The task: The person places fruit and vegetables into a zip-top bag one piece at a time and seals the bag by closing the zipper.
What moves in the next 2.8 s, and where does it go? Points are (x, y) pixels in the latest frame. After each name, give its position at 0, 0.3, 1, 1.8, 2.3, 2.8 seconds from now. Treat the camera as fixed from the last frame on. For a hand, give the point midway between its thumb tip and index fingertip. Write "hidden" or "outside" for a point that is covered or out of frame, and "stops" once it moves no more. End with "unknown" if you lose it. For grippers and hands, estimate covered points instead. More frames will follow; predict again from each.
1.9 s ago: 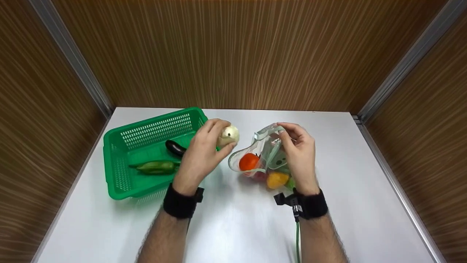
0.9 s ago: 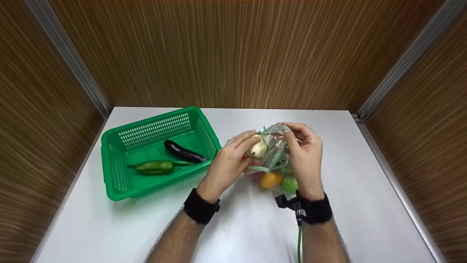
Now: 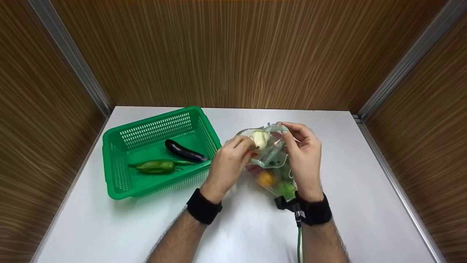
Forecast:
white onion: (259, 140) (263, 143) (265, 147) stops
left hand: (259, 147) (268, 156) (243, 140) (200, 151) (169, 163) (165, 166)

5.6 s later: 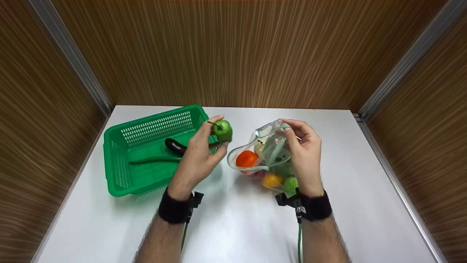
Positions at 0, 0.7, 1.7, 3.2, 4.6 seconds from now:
thick green pepper: (223, 131) (247, 154) (252, 158) hidden hidden
left hand: (229, 129) (255, 151) (254, 154) (265, 163) (230, 135)

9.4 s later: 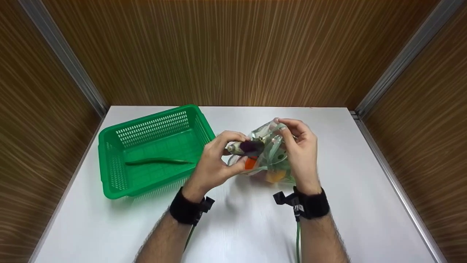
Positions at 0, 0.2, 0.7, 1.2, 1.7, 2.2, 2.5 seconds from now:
dark purple eggplant: (247, 147) (249, 147) (252, 151) (257, 154) hidden hidden hidden
left hand: (249, 148) (250, 148) (256, 153) (256, 154) (256, 158) (242, 143) (225, 132)

